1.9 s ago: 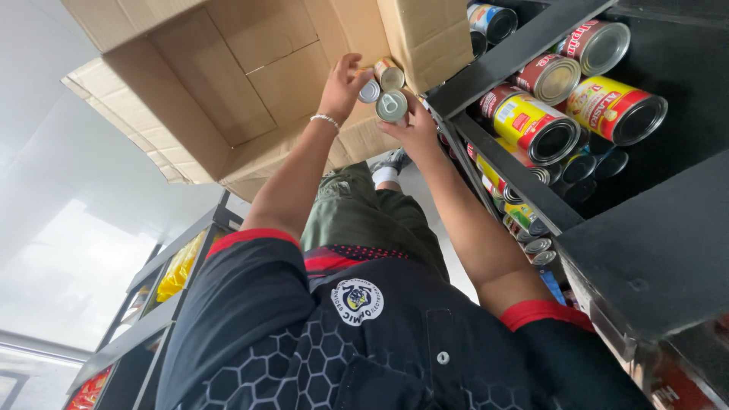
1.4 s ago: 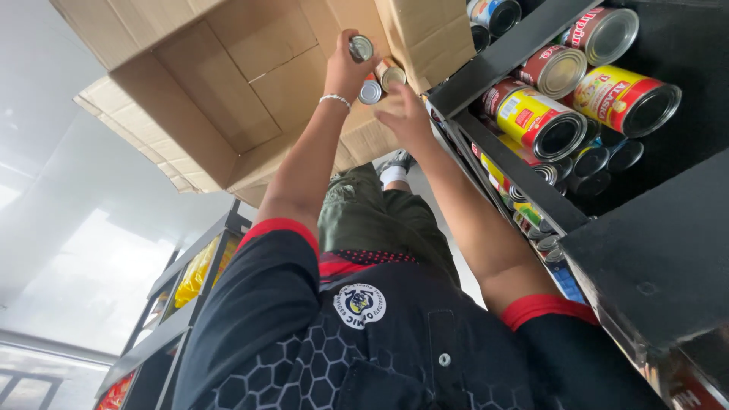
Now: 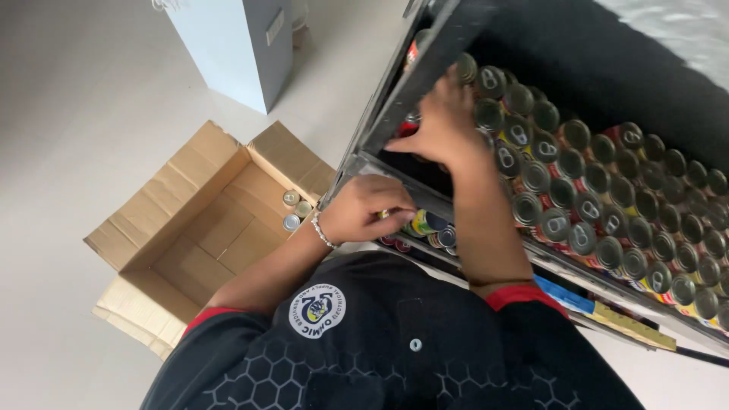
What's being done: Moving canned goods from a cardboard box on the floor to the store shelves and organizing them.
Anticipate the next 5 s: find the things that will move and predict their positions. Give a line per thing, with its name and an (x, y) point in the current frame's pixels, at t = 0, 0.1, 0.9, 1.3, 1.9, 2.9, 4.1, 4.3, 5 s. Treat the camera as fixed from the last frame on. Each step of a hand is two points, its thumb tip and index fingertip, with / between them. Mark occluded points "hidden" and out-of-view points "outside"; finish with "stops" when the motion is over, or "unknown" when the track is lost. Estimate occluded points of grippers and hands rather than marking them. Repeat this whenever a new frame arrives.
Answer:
cream and red can with gold lid: hidden hidden (425, 78) (416, 84) (409, 92) (332, 197) (277, 185) stops
orange and white Bingo can: hidden (406, 119) (406, 119) (403, 124) (397, 134) (356, 238) (283, 196) (282, 192) (258, 189)
left hand: (407, 214)/(408, 212) (421, 221)/(422, 217) (406, 212)/(408, 210) (406, 213)/(410, 210) (406, 214)/(406, 213) (283, 179)/(323, 162) (284, 195)/(270, 177) (281, 195)/(263, 177) (254, 178)/(245, 183)
right hand: (391, 146)/(413, 73) (394, 136)/(416, 96) (393, 134)/(410, 88) (399, 146)/(397, 104) (395, 153)/(391, 116) (363, 263)/(349, 217) (284, 209)/(288, 189) (284, 205)/(286, 184) (276, 221)/(279, 213)

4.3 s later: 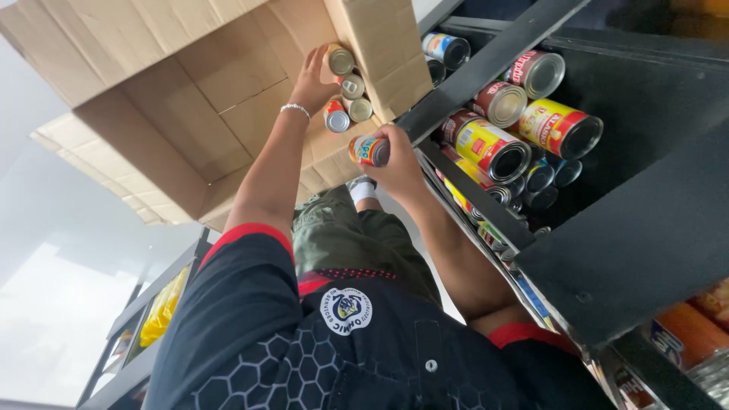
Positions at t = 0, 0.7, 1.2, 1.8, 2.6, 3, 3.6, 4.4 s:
orange and white Bingo can: (369, 150) (310, 49) (324, 33) hidden hidden hidden (326, 27) (326, 27)
pink label can with gold lid: outside outside outside outside outside (510, 154) (277, 76) hidden
red can with pull-tab lid: outside outside outside outside hidden hidden (301, 109) (302, 64)
left hand: (343, 88)/(327, 43) (311, 31)/(290, 21) (330, 48)/(311, 32) (687, 212)/outside outside unknown
right hand: (363, 164)/(378, 134) (341, 178)/(345, 157) (347, 191)/(348, 170) (494, 368)/(492, 368) (601, 361)/(610, 358) (546, 337)/(588, 322) (551, 314)/(581, 299) (554, 314)/(610, 285)

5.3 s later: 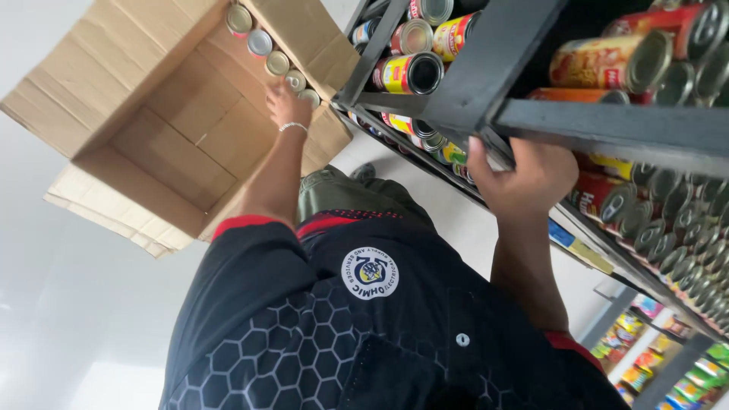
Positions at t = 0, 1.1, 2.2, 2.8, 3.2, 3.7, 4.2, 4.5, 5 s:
cream Hunt's can with gold lid: (609, 63) hidden (348, 174) (219, 60) (241, 51) (240, 54) (247, 56) (252, 56) (249, 49)
orange can with grey lid: (581, 99) (629, 124) (354, 212) (243, 84) (252, 81) (261, 79) (268, 72) stops
left hand: (308, 102)/(287, 85) (597, 143)/outside (365, 210)/(345, 190) (253, 86)/(232, 53) (267, 68)/(225, 41) (253, 58)/(232, 52) (255, 60)/(238, 63) (264, 66)/(259, 65) (330, 130)/(325, 120)
right hand: (474, 140)/(494, 120) (604, 216)/(639, 197) (463, 231)/(463, 229) (293, 121)/(291, 113) (303, 115)/(302, 109) (308, 122)/(308, 112) (317, 134)/(315, 124) (320, 141)/(320, 133) (338, 159)/(335, 148)

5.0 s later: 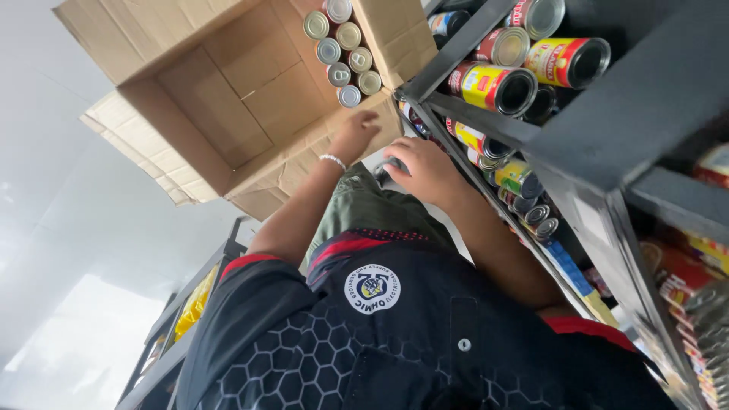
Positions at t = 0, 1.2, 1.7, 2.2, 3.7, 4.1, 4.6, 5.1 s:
orange-red Hunt's can with plain lid: hidden outside (726, 222) outside (285, 25) (269, 19) (283, 14) (284, 7)
left hand: (378, 129)/(375, 116) (718, 265)/outside (695, 255)/outside outside (288, 48)/(302, 24) (287, 29)/(268, 9) (301, 30)/(256, 9) (372, 137)/(374, 125)
right hand: (388, 169)/(388, 158) (685, 333)/(711, 339) (697, 337)/(715, 342) (696, 351)/(727, 354) (349, 135)/(350, 130) (349, 149)/(351, 142) (359, 149)/(361, 141) (395, 197)/(393, 186)

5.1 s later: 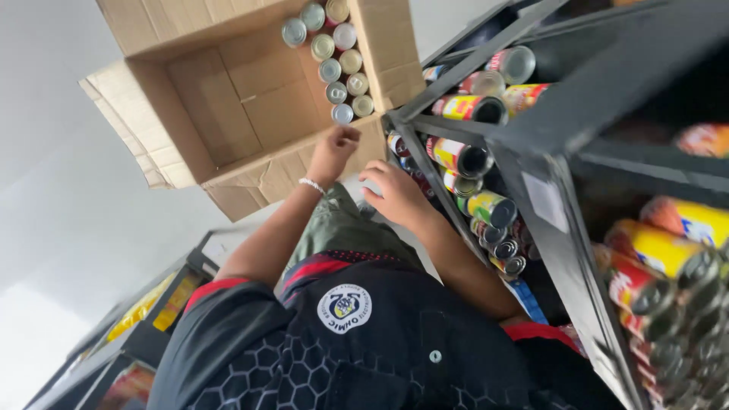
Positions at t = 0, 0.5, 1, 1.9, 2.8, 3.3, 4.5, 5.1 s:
yellow Argentina can: (686, 281) (686, 281) (662, 284) (658, 252) (700, 282) (419, 247) (280, 36) (295, 48)
red and white pull-tab can: (653, 324) (653, 324) (636, 309) (609, 286) (647, 308) (406, 276) (298, 55) (304, 73)
left hand: (353, 147)/(356, 136) (549, 332)/(578, 342) (604, 323)/(700, 316) (632, 289)/(676, 278) (654, 309)/(709, 302) (410, 281)/(413, 259) (307, 59)/(292, 44) (291, 53)/(284, 53)
right hand: (364, 192)/(364, 181) (622, 366)/(636, 367) (606, 335)/(652, 339) (604, 335)/(650, 339) (601, 334)/(649, 340) (529, 340)/(531, 341) (338, 124)/(334, 117) (329, 127)/(325, 119)

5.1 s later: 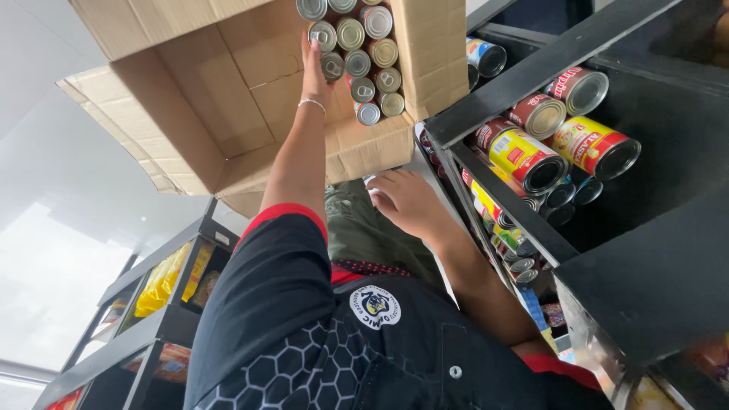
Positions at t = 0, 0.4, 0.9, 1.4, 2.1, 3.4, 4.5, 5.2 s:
yellow Argentina can: (322, 36) (327, 38) (335, 46) stops
yellow Argentina can: outside outside outside outside hidden outside (714, 370) (712, 382)
orange label can with dark lid: outside outside outside outside outside (660, 403) stops
left hand: (317, 43)/(305, 32) (320, 38)/(310, 31) (405, 186)/(415, 188) outside outside outside outside (684, 402)/outside
right hand: (375, 199)/(370, 188) (381, 213)/(375, 203) (409, 282)/(404, 272) outside outside outside stops

